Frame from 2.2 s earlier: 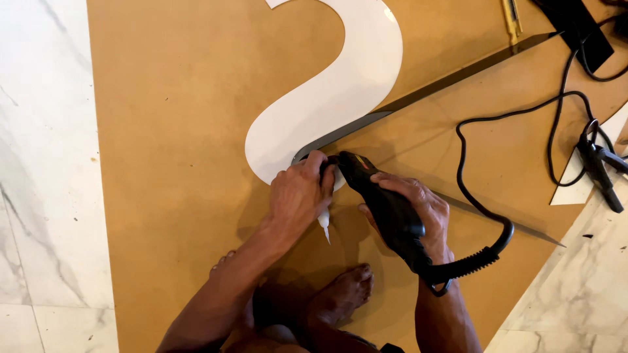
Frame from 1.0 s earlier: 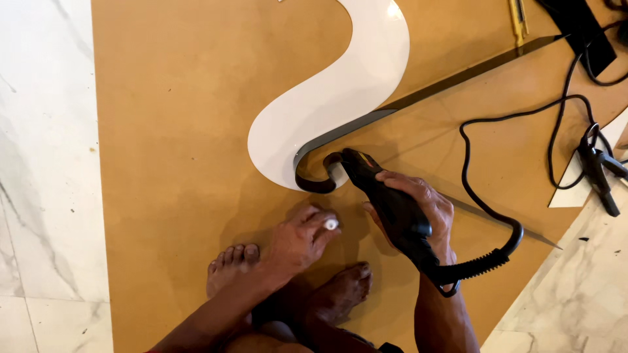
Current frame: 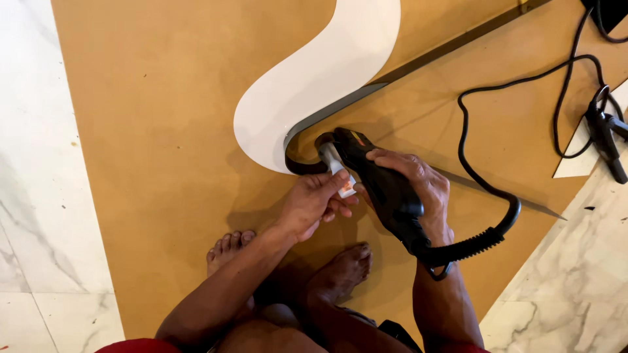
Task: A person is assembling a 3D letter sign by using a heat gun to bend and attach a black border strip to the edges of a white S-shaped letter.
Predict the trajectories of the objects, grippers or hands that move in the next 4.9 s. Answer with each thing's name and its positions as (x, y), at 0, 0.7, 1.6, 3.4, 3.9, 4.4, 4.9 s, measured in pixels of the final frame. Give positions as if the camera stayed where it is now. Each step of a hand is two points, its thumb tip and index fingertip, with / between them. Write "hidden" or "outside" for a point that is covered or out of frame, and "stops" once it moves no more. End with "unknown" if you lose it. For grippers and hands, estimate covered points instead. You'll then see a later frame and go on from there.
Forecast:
black corded heat tool: (389, 192) (389, 193) (388, 196) (396, 182) (390, 194) (386, 193) (383, 189)
small white glue bottle: (341, 178) (341, 180) (323, 201) hidden (319, 195) stops
white S-shaped letter: (329, 67) (329, 67) (329, 67) (329, 67) (329, 67) (328, 63) (296, 62)
long black border strip: (383, 81) (383, 81) (383, 81) (383, 81) (383, 81) (384, 78) (353, 60)
left hand: (348, 171)/(348, 190) (346, 172)/(348, 189) (326, 195)/(326, 186) (379, 208)/(416, 198) (333, 129)/(331, 99) (319, 127)/(313, 124) (304, 132)/(304, 126)
right hand: (359, 182)/(375, 161) (358, 188)/(374, 161) (358, 185)/(374, 167) (375, 192)/(375, 161) (356, 188)/(374, 163) (356, 187)/(372, 162) (353, 180)/(365, 158)

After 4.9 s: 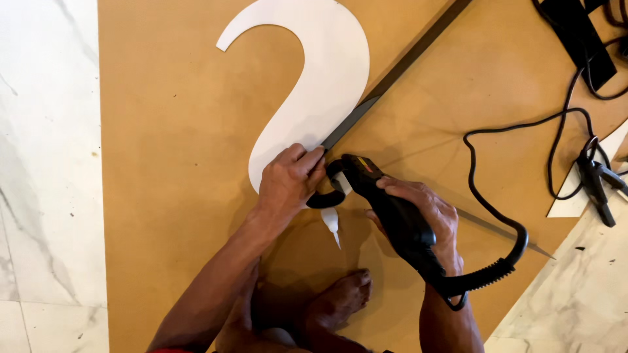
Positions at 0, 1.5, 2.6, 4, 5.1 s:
white S-shaped letter: (321, 94) (322, 90) (323, 92) (297, 93) (299, 93)
long black border strip: (374, 97) (377, 91) (375, 95) (343, 87) (346, 86)
left hand: (322, 158)/(322, 152) (336, 175)/(321, 139) (323, 163)/(324, 147) (332, 178)/(326, 140) (335, 177)/(332, 145)
right hand: (371, 208)/(385, 189) (374, 210)/(397, 195) (374, 210)/(399, 193) (367, 204)/(388, 184) (367, 205)/(389, 188)

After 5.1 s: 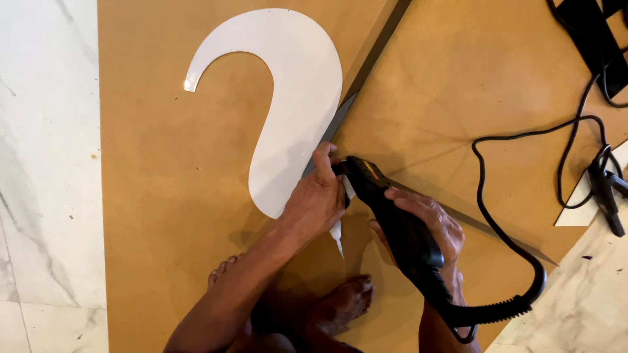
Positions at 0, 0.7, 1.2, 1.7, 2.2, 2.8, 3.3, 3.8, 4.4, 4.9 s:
small white glue bottle: (336, 231) (336, 231) (336, 231) (336, 231) (336, 232) (364, 231) (356, 211) (359, 223) (341, 238) (338, 234)
long black border strip: (352, 94) (351, 98) (353, 100) (354, 110) stops
left hand: (338, 185)/(336, 152) (329, 188)/(319, 173) (335, 183)/(319, 185) (328, 255)/(332, 226) (334, 235)/(332, 223) (369, 234)/(358, 250) (360, 207)/(353, 225) (360, 218)/(354, 235) (336, 235)/(339, 224) (335, 244)/(330, 234)
right hand: (371, 218)/(395, 202) (372, 220)/(395, 201) (375, 219)/(397, 201) (376, 221)/(399, 199) (379, 224)/(395, 204) (388, 237)/(396, 201) (378, 225)/(395, 201) stops

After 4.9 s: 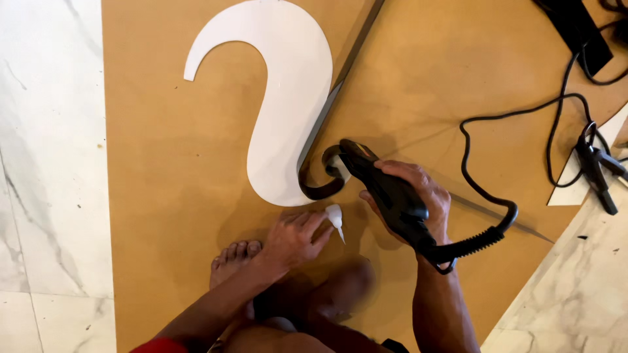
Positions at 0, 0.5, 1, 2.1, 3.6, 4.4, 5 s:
white S-shaped letter: (295, 93) (295, 89) (296, 87) (296, 87) (294, 90) (267, 112) (267, 109)
long black border strip: (339, 83) (340, 75) (341, 73) (341, 73) (339, 75) (300, 87) (300, 85)
left hand: (331, 222)/(326, 212) (330, 160)/(330, 138) (327, 157)/(327, 138) (329, 157)/(326, 142) (313, 144)/(313, 127) (301, 151)/(297, 127) (327, 146)/(321, 110)
right hand: (364, 191)/(382, 170) (364, 190)/(386, 170) (362, 187)/(381, 168) (363, 187)/(383, 164) (367, 187)/(392, 168) (360, 180)/(384, 154) (359, 179)/(386, 158)

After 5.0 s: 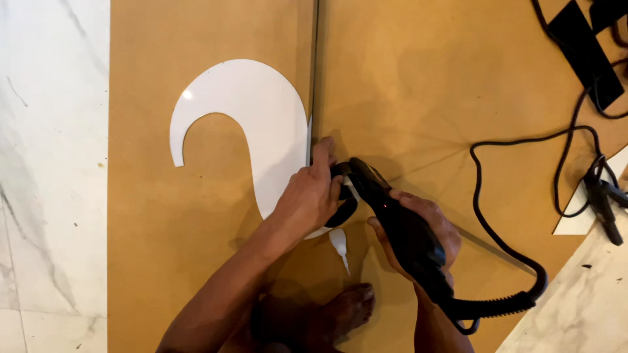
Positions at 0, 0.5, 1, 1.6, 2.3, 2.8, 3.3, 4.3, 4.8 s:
small white glue bottle: (339, 241) (339, 241) (339, 241) (339, 241) (339, 241) (339, 241) (339, 241) (341, 243) (354, 243)
long black border strip: (312, 118) (312, 117) (312, 118) (314, 118) (314, 118) (312, 119) (314, 117) (324, 138) (324, 138)
left hand: (337, 179)/(332, 142) (339, 178)/(335, 139) (341, 176)/(339, 138) (343, 175)/(343, 138) (349, 160)/(344, 161) (334, 180)/(329, 183) (342, 165)/(347, 148) (336, 245)/(339, 235) (354, 260)/(346, 258)

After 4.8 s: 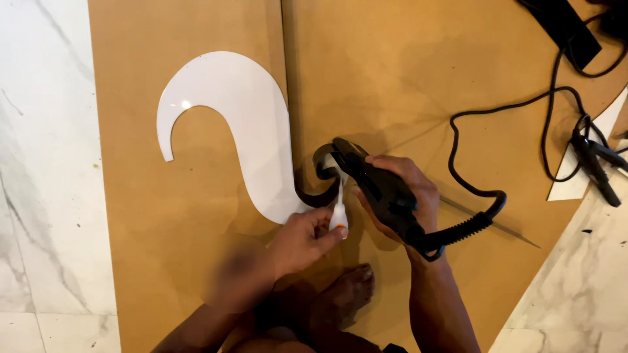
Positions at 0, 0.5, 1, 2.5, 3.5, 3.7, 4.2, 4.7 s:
small white glue bottle: (339, 218) (332, 200) (332, 186) (336, 126) (329, 120) stops
white S-shaped letter: (259, 128) (259, 128) (259, 128) (259, 128) (259, 128) (259, 128) (259, 128) (239, 119)
long black border strip: (292, 115) (292, 115) (292, 115) (292, 115) (287, 103) (288, 103) (284, 99) (278, 95)
left hand: (339, 232)/(331, 232) (340, 206)/(340, 211) (338, 187)/(340, 197) (318, 124)/(322, 123) (317, 151)/(317, 130) (316, 151)/(317, 130) (299, 128)/(289, 111) (286, 111)/(272, 66)

